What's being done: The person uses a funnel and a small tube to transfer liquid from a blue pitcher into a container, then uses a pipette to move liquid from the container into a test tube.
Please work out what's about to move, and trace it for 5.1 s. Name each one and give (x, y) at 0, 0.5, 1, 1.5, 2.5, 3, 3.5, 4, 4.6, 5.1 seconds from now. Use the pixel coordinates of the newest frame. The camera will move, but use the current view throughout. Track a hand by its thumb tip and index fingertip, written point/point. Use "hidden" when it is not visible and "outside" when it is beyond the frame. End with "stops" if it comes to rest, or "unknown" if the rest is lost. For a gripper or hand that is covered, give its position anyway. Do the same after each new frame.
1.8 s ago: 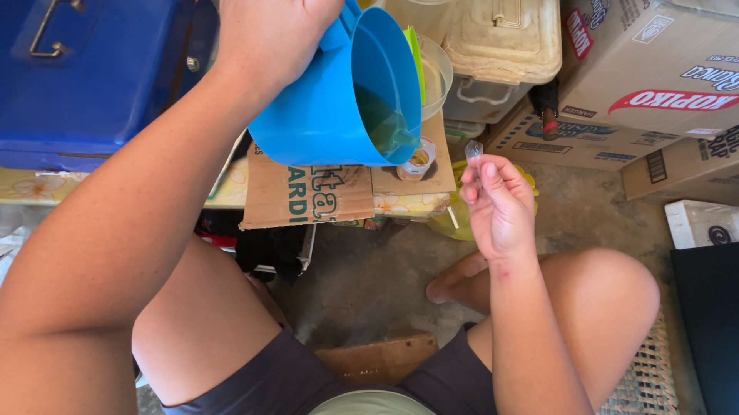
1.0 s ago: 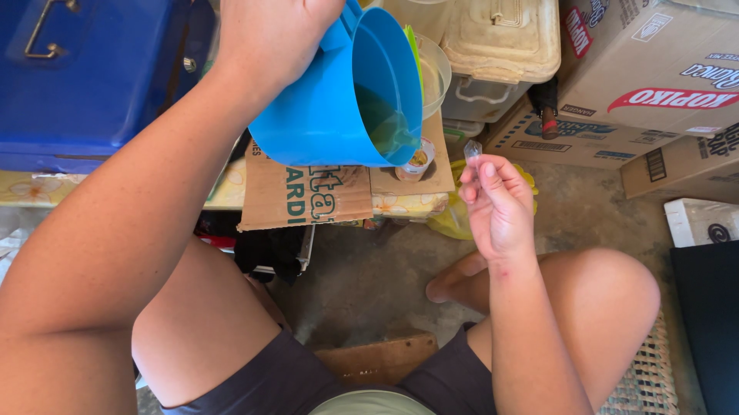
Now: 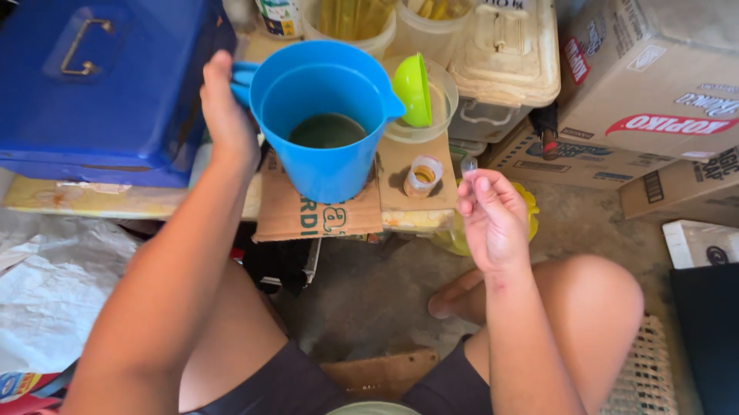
blue plastic pitcher: (323, 121) (328, 86) stops
green plastic funnel: (413, 91) (413, 91) (420, 93) (484, 15) (484, 30) (478, 57) (472, 65) (473, 86) (478, 103) (497, 125)
narrow clear plastic tube bag: (469, 173) (479, 135) (488, 122) (505, 128) (492, 156) (493, 171) (487, 176) (475, 194) (479, 202) (477, 208)
left hand: (219, 54)/(251, 80) outside (419, 54)/(414, 50) outside/(426, 13) (364, 73)/(373, 98) (370, 93)/(371, 118) (368, 92)/(375, 115) (374, 103)/(379, 127) (392, 104)/(392, 128) (418, 114)/(411, 133)
right hand: (483, 181)/(473, 176) (494, 144)/(486, 140) (497, 131)/(495, 123) (521, 130)/(505, 125) (510, 154)/(489, 151) (515, 163)/(501, 167) (514, 161)/(496, 157) (507, 169)/(491, 161) (492, 184)/(490, 166) (489, 187)/(484, 169)

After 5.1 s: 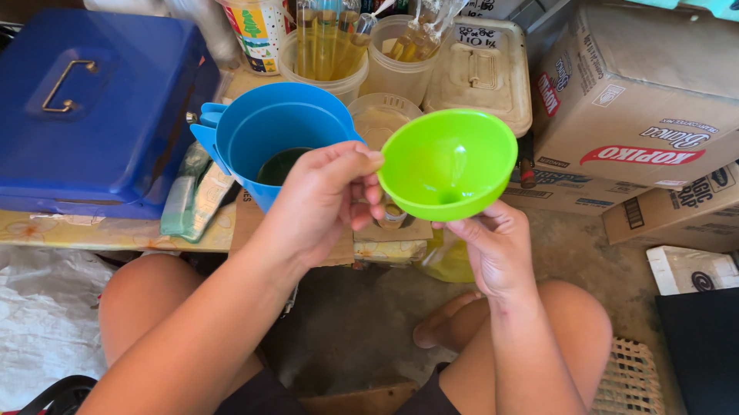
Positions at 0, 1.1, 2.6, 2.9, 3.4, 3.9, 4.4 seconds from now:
green plastic funnel: (448, 165) (521, 171) (511, 182) (506, 179) (506, 178) (491, 182) (491, 182)
small translucent cup with red print: (393, 216) (394, 205) (492, 142) (495, 138) (514, 145) (503, 155) (501, 156)
narrow clear plastic tube bag: (442, 240) (456, 238) (470, 237) (461, 241) (452, 242) (447, 244) (445, 242)
left hand: (375, 154)/(369, 172) (398, 227)/(376, 187) (457, 134)/(465, 111) (465, 126)/(475, 99) (487, 133)/(505, 101) (462, 126)/(488, 115) (469, 117)/(492, 115)
right hand: (452, 219)/(448, 202) (489, 212)/(481, 202) (489, 220)/(493, 206) (483, 215)/(482, 203) (476, 213)/(474, 199) (468, 218)/(463, 205) (467, 219)/(462, 206)

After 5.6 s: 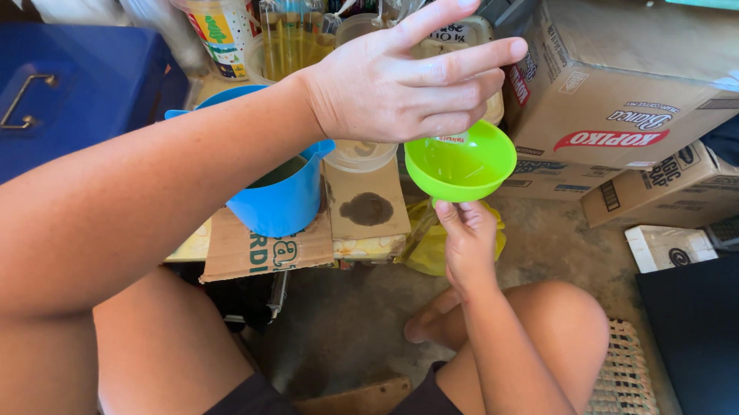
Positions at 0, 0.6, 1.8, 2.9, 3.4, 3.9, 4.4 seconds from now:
left hand: (425, 91)/(435, 96) (419, 99)/(426, 102) (422, 95)/(430, 97) (420, 97)/(430, 97) (419, 101)/(430, 102) stops

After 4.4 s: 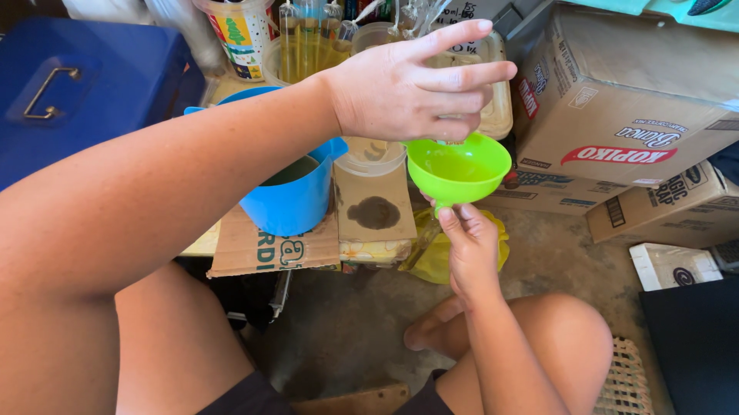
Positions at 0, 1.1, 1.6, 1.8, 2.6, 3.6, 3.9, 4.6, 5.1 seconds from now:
green plastic funnel: (457, 168) (464, 175) (466, 181) (465, 181) (466, 177) (496, 181) (500, 184) (478, 200) (453, 203)
small translucent cup with red print: (448, 141) (445, 150) (449, 155) (449, 155) (449, 150) (473, 115) (420, 121) (382, 200) (372, 189)
narrow clear plastic tube bag: (421, 242) (429, 246) (431, 250) (429, 250) (423, 244) (436, 240) (438, 242) (428, 251) (403, 262)
left hand: (430, 113)/(444, 113) (435, 129)/(444, 123) (433, 131)/(447, 125) (437, 130)/(449, 125) (429, 128)/(443, 122) (440, 130)/(465, 83) (425, 160)/(415, 117) (385, 218)/(377, 189) (363, 256)/(352, 216)
right hand: (440, 209)/(434, 193) (451, 216)/(444, 201) (451, 219)/(446, 204) (451, 219)/(445, 206) (448, 214)/(444, 199) (465, 214)/(465, 210) (468, 216)/(468, 212) (453, 235)/(453, 230) (425, 239)/(432, 221)

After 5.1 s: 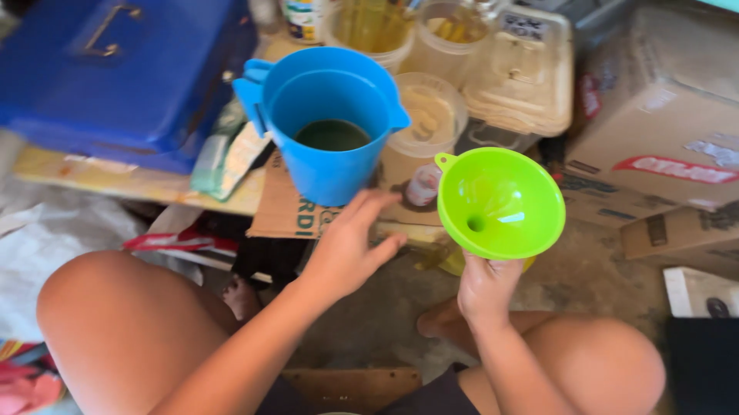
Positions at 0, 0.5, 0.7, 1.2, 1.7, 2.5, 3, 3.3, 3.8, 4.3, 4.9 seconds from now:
green plastic funnel: (500, 203) (414, 198) (376, 196) (344, 187) (348, 185) (349, 188) (347, 190) (354, 188) (381, 182) (433, 180) (537, 191)
narrow clear plastic tube bag: (436, 256) (353, 261) (335, 269) (311, 256) (313, 262) (315, 262) (313, 265) (320, 263) (341, 259) (374, 262) (460, 262)
left hand: (400, 244)/(394, 201) (284, 266)/(267, 237) (276, 262)/(272, 234) (257, 237)/(250, 237) (244, 232)/(244, 230) (264, 242)/(253, 223) (260, 238)/(254, 237) (260, 239)/(247, 231) (273, 245)/(254, 222) (287, 244)/(292, 234) (457, 154)/(447, 191)
right hand: (464, 235)/(474, 218) (385, 243)/(395, 214) (356, 242)/(362, 215) (332, 235)/(329, 222) (334, 233)/(333, 220) (336, 236)/(334, 222) (334, 237)/(330, 226) (341, 236)/(337, 225) (363, 229)/(362, 215) (401, 223)/(391, 195) (497, 229)/(488, 205)

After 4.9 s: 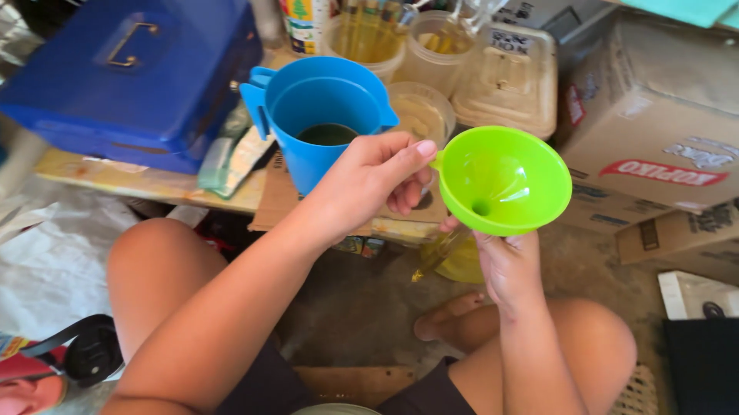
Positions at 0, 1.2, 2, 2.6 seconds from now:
green plastic funnel: (503, 181) (567, 128) (527, 69) (431, 100)
narrow clear plastic tube bag: (440, 250) (478, 216) (470, 170) (470, 178)
left hand: (427, 146)/(422, 181) (514, 82)/(498, 106) (485, 33)/(477, 52) (419, 69)/(414, 81)
right hand: (472, 219)/(465, 198) (525, 177)/(516, 171) (486, 123)/(490, 116) (502, 127)/(499, 125)

